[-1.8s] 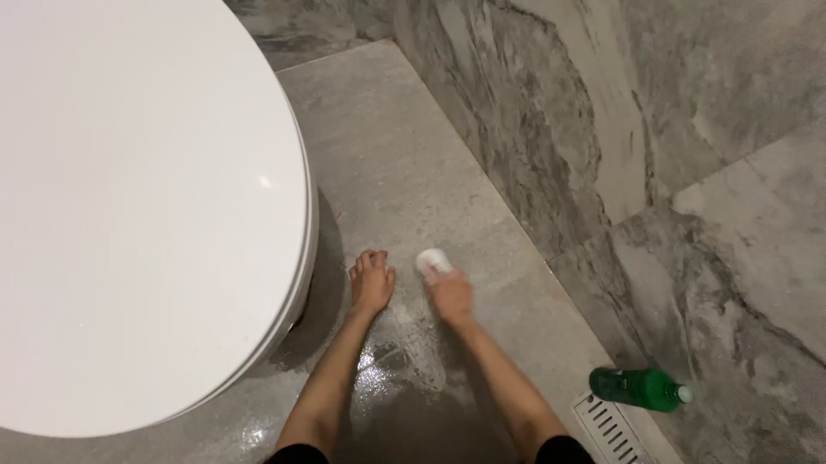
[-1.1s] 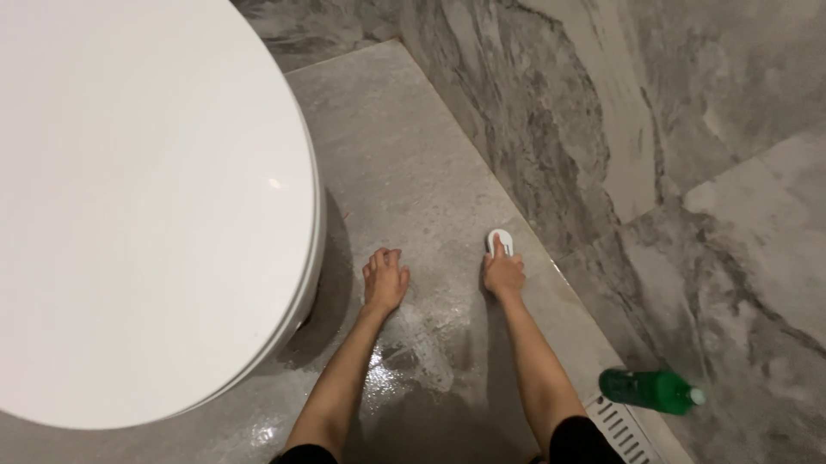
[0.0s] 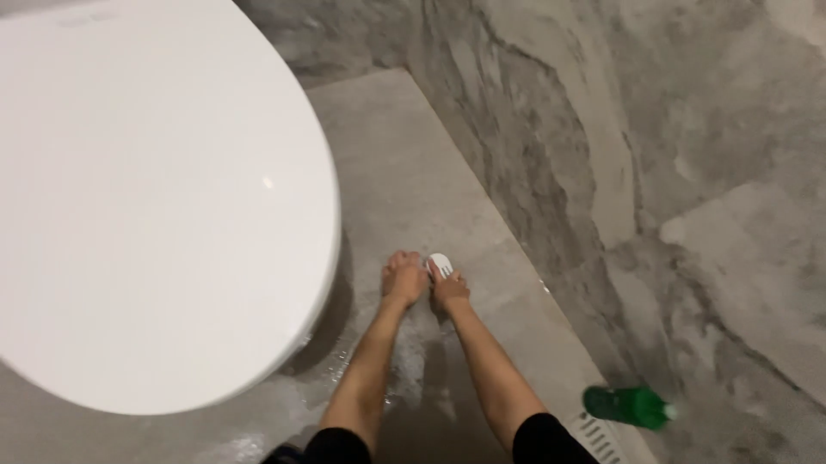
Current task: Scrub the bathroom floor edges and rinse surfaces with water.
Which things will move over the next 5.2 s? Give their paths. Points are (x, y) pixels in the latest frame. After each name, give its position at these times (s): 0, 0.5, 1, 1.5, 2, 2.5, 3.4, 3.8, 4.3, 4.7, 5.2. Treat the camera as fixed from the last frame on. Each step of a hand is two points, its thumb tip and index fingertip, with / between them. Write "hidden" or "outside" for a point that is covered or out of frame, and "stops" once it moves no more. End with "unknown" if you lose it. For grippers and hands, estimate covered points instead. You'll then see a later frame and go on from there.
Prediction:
white scrub brush: (441, 268) (471, 251) (503, 219) (496, 191) (484, 187) (479, 190) (502, 201) (477, 170) (484, 205) (476, 177) (480, 204)
left hand: (426, 272)/(416, 256) (441, 249)/(426, 237) (480, 231)/(467, 217) (454, 193)/(445, 177) (452, 192)/(440, 177) (459, 207)/(448, 192) (460, 204)/(449, 190) (454, 203)/(443, 189) (454, 205)/(443, 190) (451, 209)/(440, 195) (456, 211)/(446, 196)
right hand: (431, 282)/(431, 254) (457, 264)/(460, 237) (491, 227)/(494, 211) (484, 200)/(489, 184) (473, 193)/(477, 177) (468, 197)/(472, 181) (486, 208)/(493, 193) (465, 175)/(470, 161) (471, 210)/(478, 195) (464, 184)/(470, 169) (469, 211)/(476, 196)

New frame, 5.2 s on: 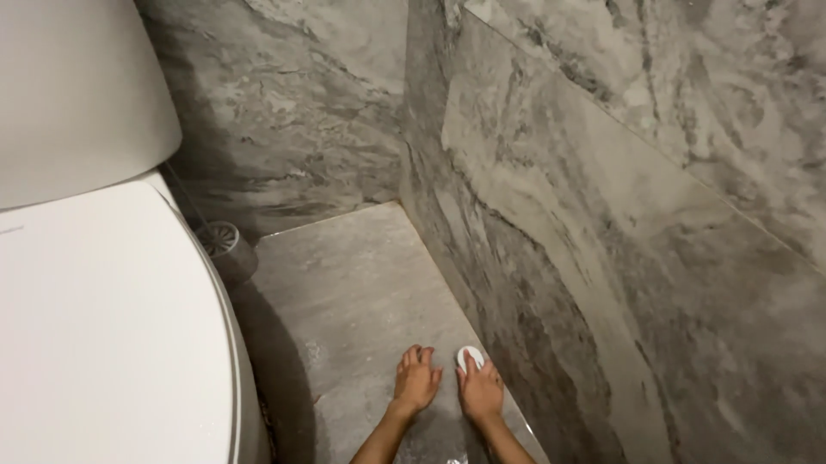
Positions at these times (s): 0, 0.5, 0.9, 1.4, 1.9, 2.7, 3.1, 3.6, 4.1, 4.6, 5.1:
white scrub brush: (472, 361) (468, 360) (453, 340) (491, 357) (476, 364) (484, 340) (479, 361) (443, 352) (425, 356) (425, 356) (473, 362)
left hand: (441, 368)/(432, 346) (440, 370)/(431, 347) (443, 369)/(434, 349) (435, 368)/(426, 345) (437, 368)/(427, 347) (437, 361)/(429, 340) (436, 363)/(427, 342) (429, 360)/(419, 341) (427, 361)/(417, 345) (418, 359)/(406, 343) (412, 364)/(400, 348)
right hand: (458, 369)/(469, 350) (454, 368)/(464, 348) (440, 347)/(448, 327) (475, 362)/(487, 343) (459, 376)/(467, 354) (467, 344)/(482, 329) (464, 368)/(476, 349) (433, 362)/(434, 342) (425, 361)/(433, 357) (416, 366)/(423, 356) (460, 368)/(468, 348)

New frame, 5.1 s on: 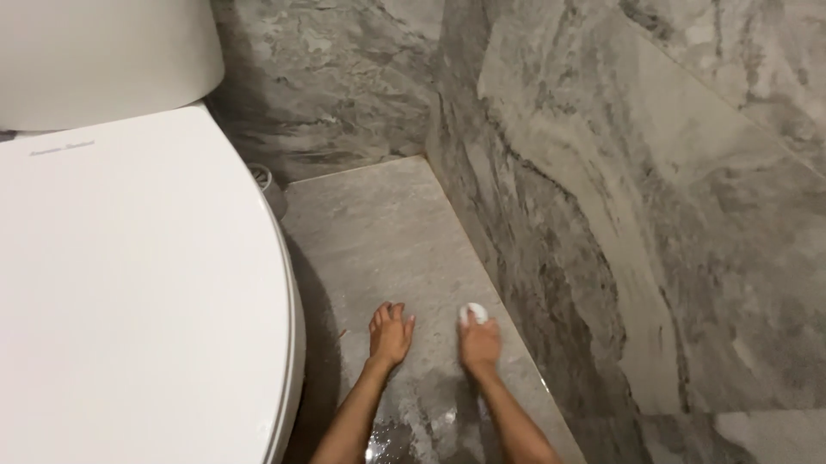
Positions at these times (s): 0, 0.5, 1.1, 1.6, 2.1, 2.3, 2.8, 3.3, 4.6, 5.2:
white scrub brush: (475, 317) (480, 307) (386, 301) (401, 298) (381, 317) (469, 311) (445, 330) (420, 349) (477, 333) (473, 331)
left hand: (414, 317)/(402, 302) (400, 321)/(387, 304) (363, 291)/(350, 278) (358, 289)/(345, 276) (373, 300)/(359, 286) (389, 311)/(376, 295) (399, 313)/(386, 297) (411, 314)/(398, 299) (405, 321)/(391, 306) (408, 321)/(395, 304)
right hand: (462, 322)/(470, 304) (466, 313)/(475, 294) (375, 311)/(382, 304) (387, 312)/(396, 291) (372, 332)/(375, 324) (450, 318)/(460, 301) (383, 364)/(388, 345) (408, 361)/(414, 343) (463, 335)/(474, 321) (456, 338)/(465, 325)

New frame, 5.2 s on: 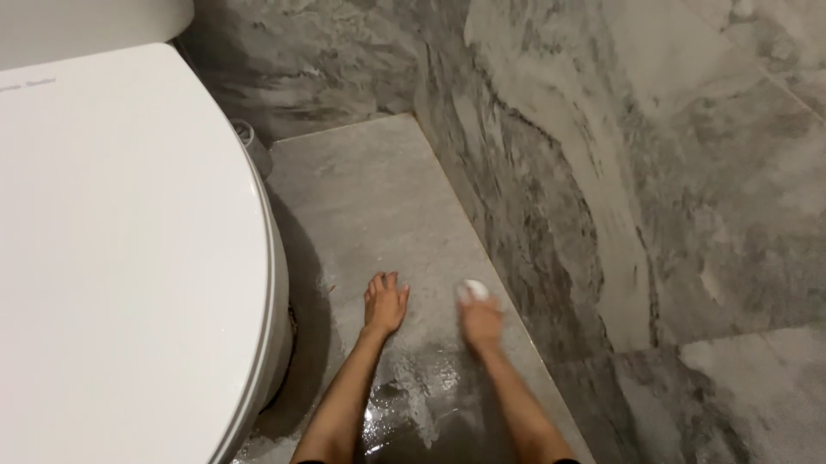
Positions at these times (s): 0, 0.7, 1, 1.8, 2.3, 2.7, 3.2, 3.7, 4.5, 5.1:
white scrub brush: (474, 294) (476, 249) (452, 209) (440, 251) (396, 286) (326, 290) (330, 302) (304, 285) (311, 278) (372, 274)
left hand: (408, 286)/(395, 270) (418, 255)/(409, 241) (428, 227)/(419, 211) (421, 258)/(413, 241) (398, 300)/(393, 278) (332, 302)/(330, 286) (338, 311)/(334, 294) (330, 295)/(319, 284) (335, 289)/(332, 271) (375, 281)/(372, 267)
right hand: (457, 301)/(466, 288) (463, 257)/(470, 240) (440, 214)/(445, 199) (427, 256)/(437, 242) (412, 297)/(406, 279) (407, 298)/(421, 270) (413, 301)/(437, 269) (410, 305)/(438, 271) (408, 298)/(436, 263) (413, 301)/(426, 266)

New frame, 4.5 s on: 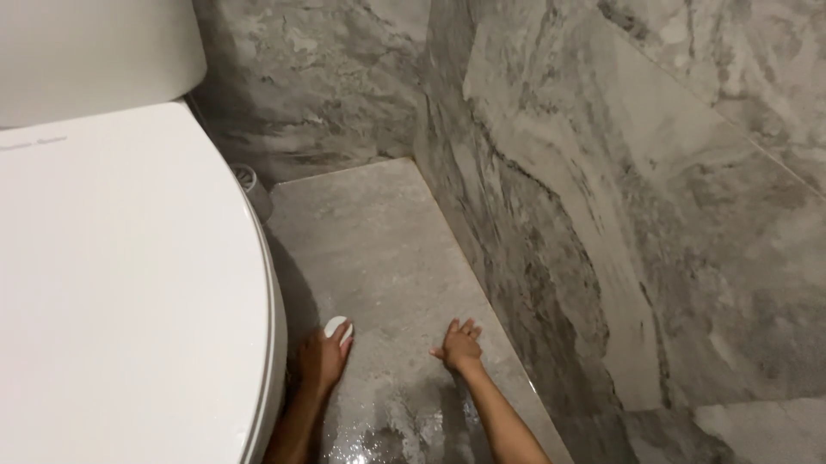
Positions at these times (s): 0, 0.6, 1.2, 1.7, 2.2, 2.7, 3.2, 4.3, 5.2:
white scrub brush: (336, 330) (395, 326) (409, 327) (414, 315) (417, 302) (412, 300) (307, 325) (350, 283) (451, 286)
left hand: (360, 342)/(357, 323) (399, 334)/(395, 318) (423, 349)/(429, 330) (428, 333)/(433, 314) (431, 316)/(431, 299) (422, 313)/(424, 293) (320, 322)/(309, 321) (361, 294)/(356, 272) (455, 300)/(466, 281)
right hand: (430, 352)/(457, 315) (437, 356)/(450, 319) (476, 353)/(471, 319) (464, 365)/(483, 322) (452, 367)/(479, 301) (444, 368)/(473, 302) (457, 364)/(463, 330) (436, 362)/(461, 315) (436, 360)/(466, 315)

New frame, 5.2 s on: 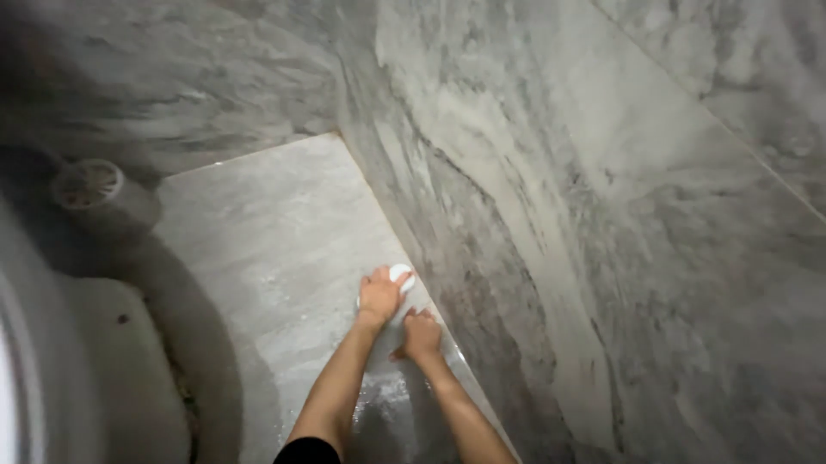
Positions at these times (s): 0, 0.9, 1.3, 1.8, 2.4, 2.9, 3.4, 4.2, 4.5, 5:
white scrub brush: (396, 280) (440, 382) (493, 421) (577, 420) (683, 404) (588, 435) (322, 429) outside outside outside
left hand: (403, 294)/(411, 272) (453, 405)/(441, 368) (511, 442)/(496, 395) (598, 440)/(581, 397) (720, 422)/(671, 368) (651, 454)/(566, 374) (379, 418)/(261, 337) outside outside outside
right hand: (391, 361)/(417, 307) (464, 394)/(490, 383) (523, 451)/(543, 463) outside (762, 458)/(823, 458) outside (479, 423)/(555, 288) outside outside outside

